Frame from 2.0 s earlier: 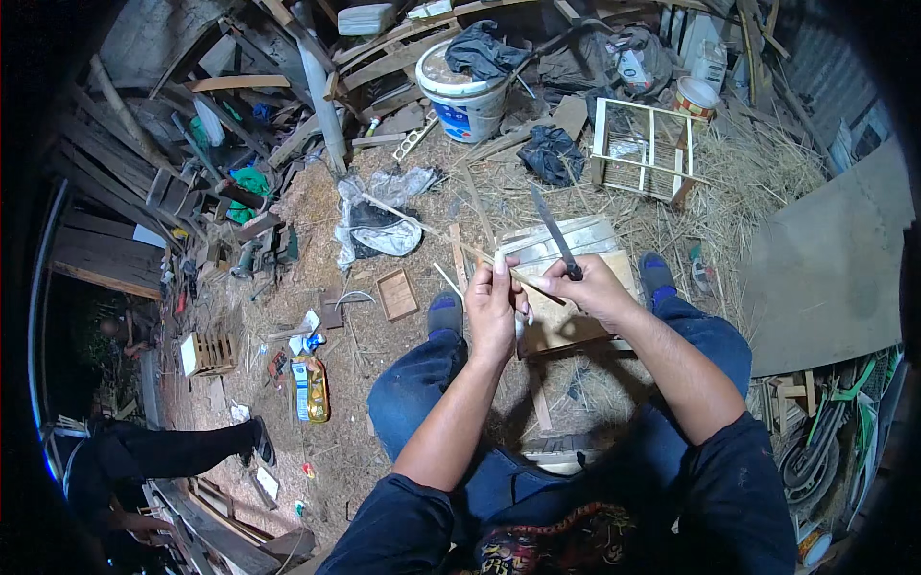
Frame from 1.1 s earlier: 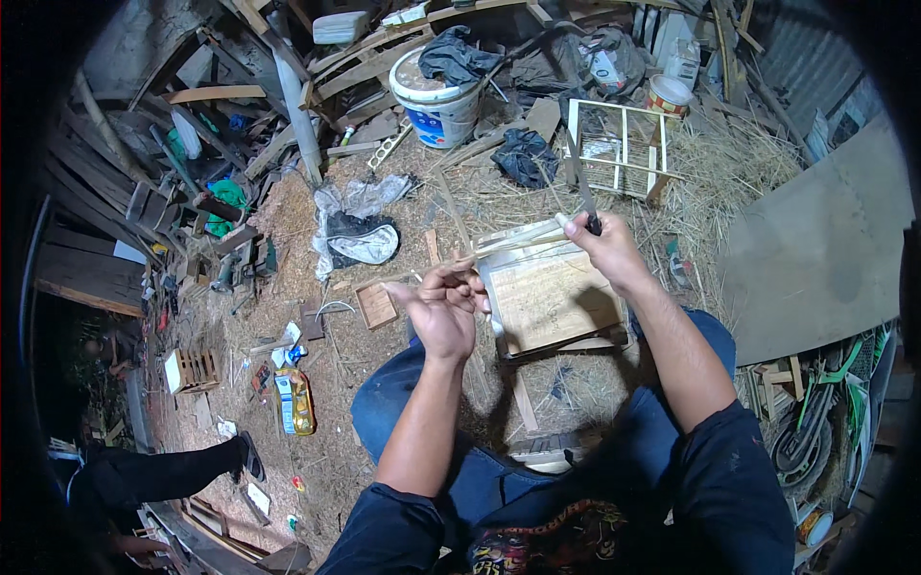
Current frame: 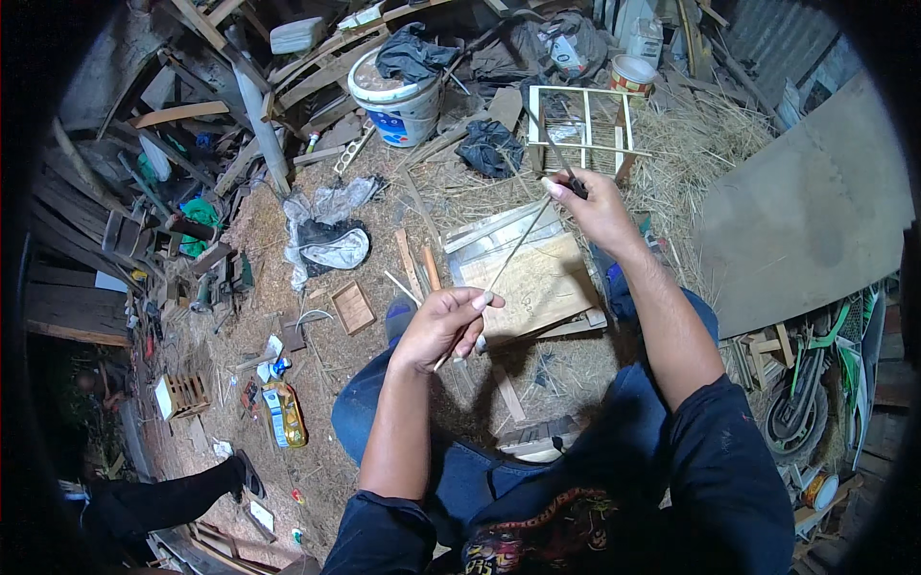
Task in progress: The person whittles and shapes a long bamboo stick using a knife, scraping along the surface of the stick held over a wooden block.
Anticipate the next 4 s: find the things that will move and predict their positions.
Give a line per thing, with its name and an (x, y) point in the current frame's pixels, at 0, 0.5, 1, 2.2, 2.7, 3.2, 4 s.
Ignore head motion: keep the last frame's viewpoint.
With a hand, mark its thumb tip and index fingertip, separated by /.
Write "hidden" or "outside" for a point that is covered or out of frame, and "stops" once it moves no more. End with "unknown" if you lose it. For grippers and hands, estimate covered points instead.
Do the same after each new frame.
thin bamboo stick: (495, 282) (486, 242) (482, 231) (496, 280) (496, 280) (509, 292) (518, 306)
black-handled knife: (566, 167) (575, 143) (479, 276) (508, 262) (506, 249) (514, 255) (519, 195)
left hand: (486, 300)/(501, 306) (479, 280)/(493, 284) (467, 283)/(485, 290) (498, 289)/(498, 313) (491, 289)/(497, 319) (504, 297)/(506, 326) (511, 318)/(520, 347)
right hand: (549, 189)/(552, 185) (563, 168)/(553, 156) (517, 274)/(522, 269) (533, 258)/(534, 255) (538, 258)/(543, 255) (543, 250)/(545, 248) (511, 223)/(516, 240)

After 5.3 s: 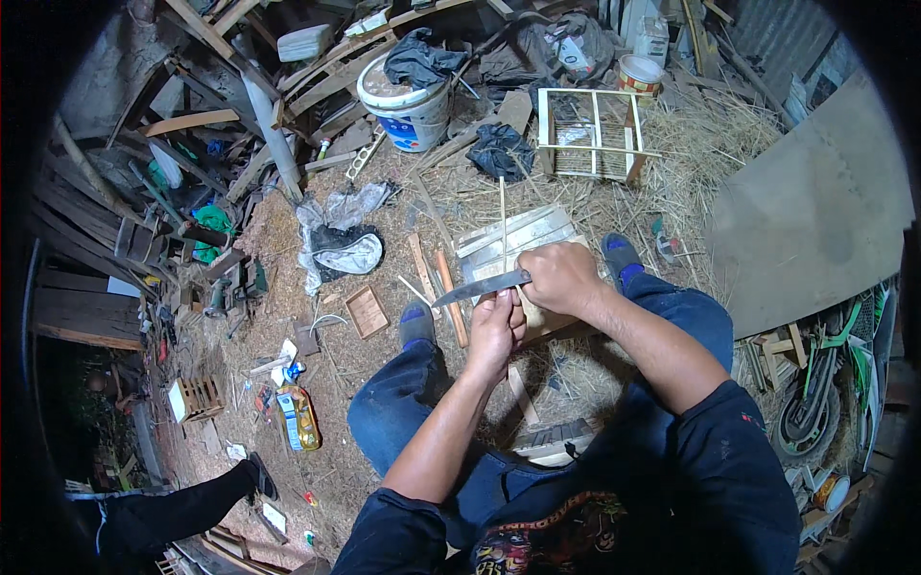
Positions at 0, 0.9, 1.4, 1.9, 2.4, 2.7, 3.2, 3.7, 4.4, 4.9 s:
thin bamboo stick: (505, 264) (501, 315) (501, 306) (505, 310) (495, 310) (502, 306) (503, 311) (501, 294) (500, 300) (502, 291)
black-handled knife: (499, 282) (547, 231) (496, 294) (522, 262) (512, 262) (499, 294) (567, 211) (497, 298) (567, 209) (540, 201)
left hand: (504, 284)/(514, 304) (495, 304)/(506, 320) (496, 299)/(509, 315) (498, 302)/(509, 319) (487, 302)/(503, 315) (498, 302)/(508, 321) (495, 308)/(511, 324) (496, 303)/(508, 318) (498, 313)/(511, 331) (503, 305)/(516, 315)
right hand: (529, 276)/(535, 273) (574, 228)/(575, 227) (531, 288)/(535, 285) (552, 261)/(554, 262) (542, 272)/(549, 272) (536, 290)/(541, 288) (590, 211)/(593, 214) (531, 295)/(535, 289) (592, 212)/(596, 216) (520, 236)/(526, 253)

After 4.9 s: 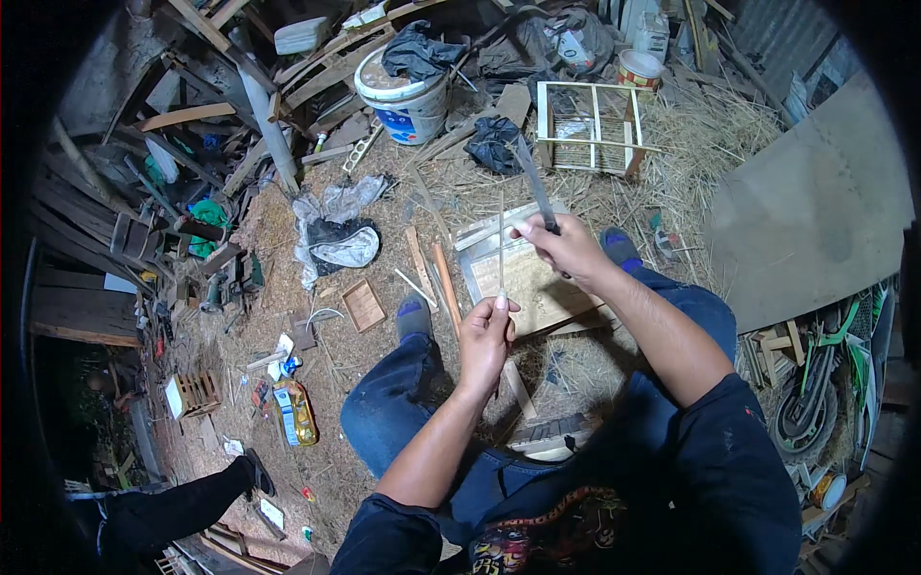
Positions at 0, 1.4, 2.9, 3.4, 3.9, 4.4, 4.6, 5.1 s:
thin bamboo stick: (501, 285) (507, 275) (489, 268) (512, 286) (503, 289) (500, 292) stops
black-handled knife: (540, 194) (503, 282) (486, 275) (512, 246) (496, 277) (496, 281) (497, 277) (515, 260)
right hand: (520, 228)/(525, 246) (537, 284)/(544, 282) (516, 289)/(530, 280) (531, 252)/(553, 252) (521, 282)/(542, 277) (517, 285)/(541, 280) (521, 278)/(544, 273) (533, 260)/(553, 258)

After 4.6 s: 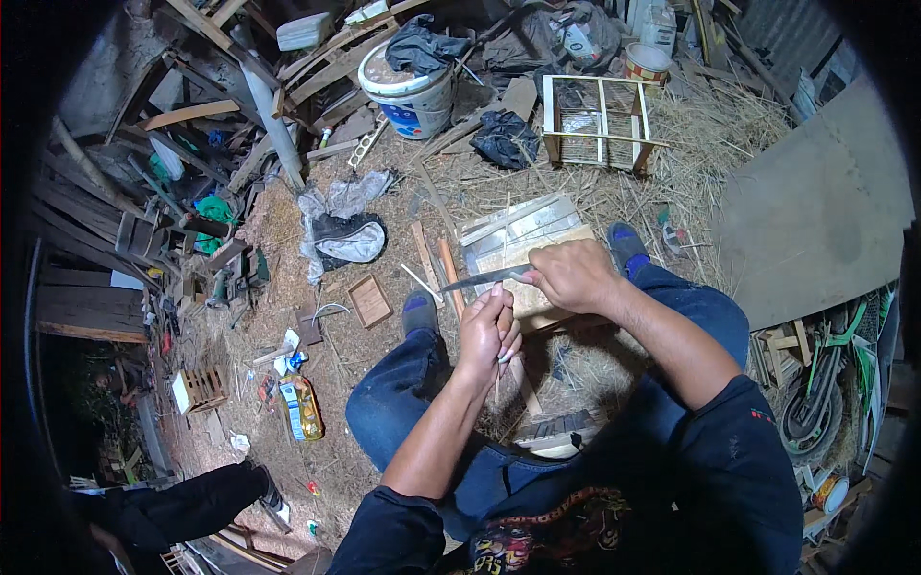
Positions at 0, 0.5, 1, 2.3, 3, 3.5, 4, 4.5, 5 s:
thin bamboo stick: (501, 292) (501, 291) (501, 301) (514, 318) (502, 241) (512, 244) (519, 254) (514, 258) (519, 265)
black-handled knife: (501, 275) (520, 256) (522, 221) (558, 218) (500, 270) (503, 280) (517, 267) (504, 285) (530, 251)
left hand: (496, 286)/(510, 301) (496, 291)/(507, 304) (494, 293)/(511, 305) (504, 313)/(523, 327) (492, 280)/(507, 293) (509, 283)/(524, 294) stops
right hand: (525, 276)/(549, 271) (538, 257)/(558, 254) (523, 245)/(534, 258) (575, 241)/(591, 225) (537, 276)/(545, 269) (527, 276)/(545, 273) (556, 255)/(561, 253) (540, 284)/(550, 282) (554, 257)/(560, 256)

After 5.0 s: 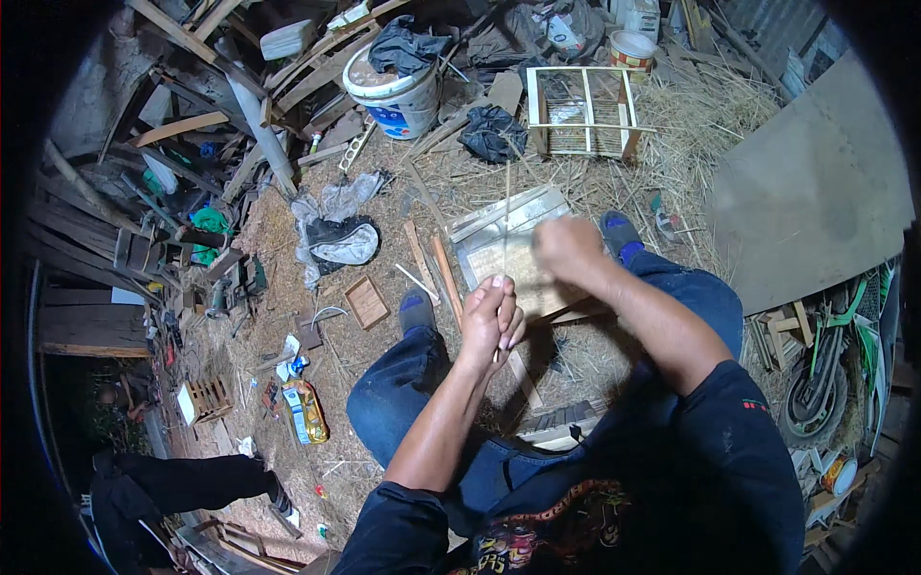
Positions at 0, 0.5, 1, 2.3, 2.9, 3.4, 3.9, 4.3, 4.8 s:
thin bamboo stick: (505, 259) (512, 248) (514, 254) (507, 257) (512, 258) (518, 257) (516, 299) (495, 285) (485, 278)
black-handled knife: (518, 244) (494, 275) (505, 269) (513, 235) (507, 235) (530, 179) (513, 203) (510, 218) (508, 225)
left hand: (501, 277)/(513, 290) (505, 278)/(517, 291) (508, 275)/(516, 290) (505, 277)/(519, 290) (507, 276)/(524, 281) (513, 279)/(529, 276) (507, 274)/(526, 293) (493, 269)/(507, 289) (480, 266)/(500, 279)
right hand: (542, 249)/(548, 248) (519, 283)/(537, 273) (539, 265)/(544, 261) (548, 242)/(553, 239) (533, 251)/(537, 245) (524, 212)/(522, 225) (506, 231)/(512, 250) (519, 243)/(529, 244) (530, 251)/(541, 248)

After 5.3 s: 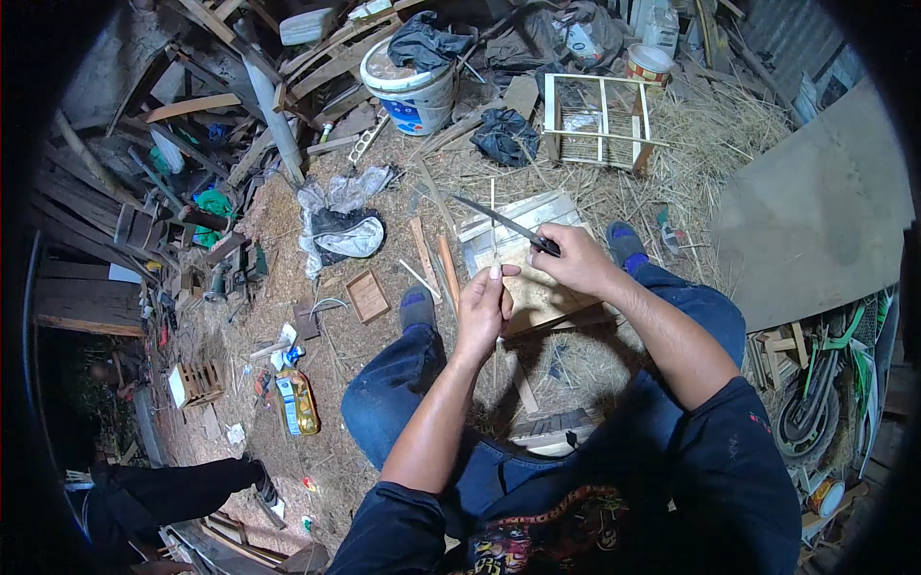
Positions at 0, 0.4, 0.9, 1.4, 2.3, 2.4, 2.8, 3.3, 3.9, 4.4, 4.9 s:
thin bamboo stick: (495, 280) (498, 285) (500, 294) (511, 296) (527, 303) (529, 301) (537, 289) (545, 286) (523, 263) (546, 262) (584, 218)
black-handled knife: (518, 229) (508, 242) (498, 272) (508, 270) (523, 275) (525, 273) (534, 261) (541, 260) (563, 181) (584, 176) (660, 155)
left hand: (495, 267)/(516, 276) (496, 269)/(519, 281) (496, 276)/(516, 290) (512, 275)/(520, 294) (548, 291)/(535, 296) (550, 290)/(536, 295) (558, 283)/(545, 287) (566, 284)/(553, 287) (535, 274)/(535, 296) (535, 279)/(549, 289) (525, 281)/(532, 292)
right hand: (537, 257)/(548, 255) (532, 264)/(539, 258) (532, 289)/(537, 281) (543, 272)/(549, 271) (554, 268)/(556, 268) (557, 266)/(559, 266) (566, 253)/(569, 254) (573, 259)/(577, 255) (557, 224)/(565, 224) (559, 207)/(555, 222) (632, 159)/(618, 171)

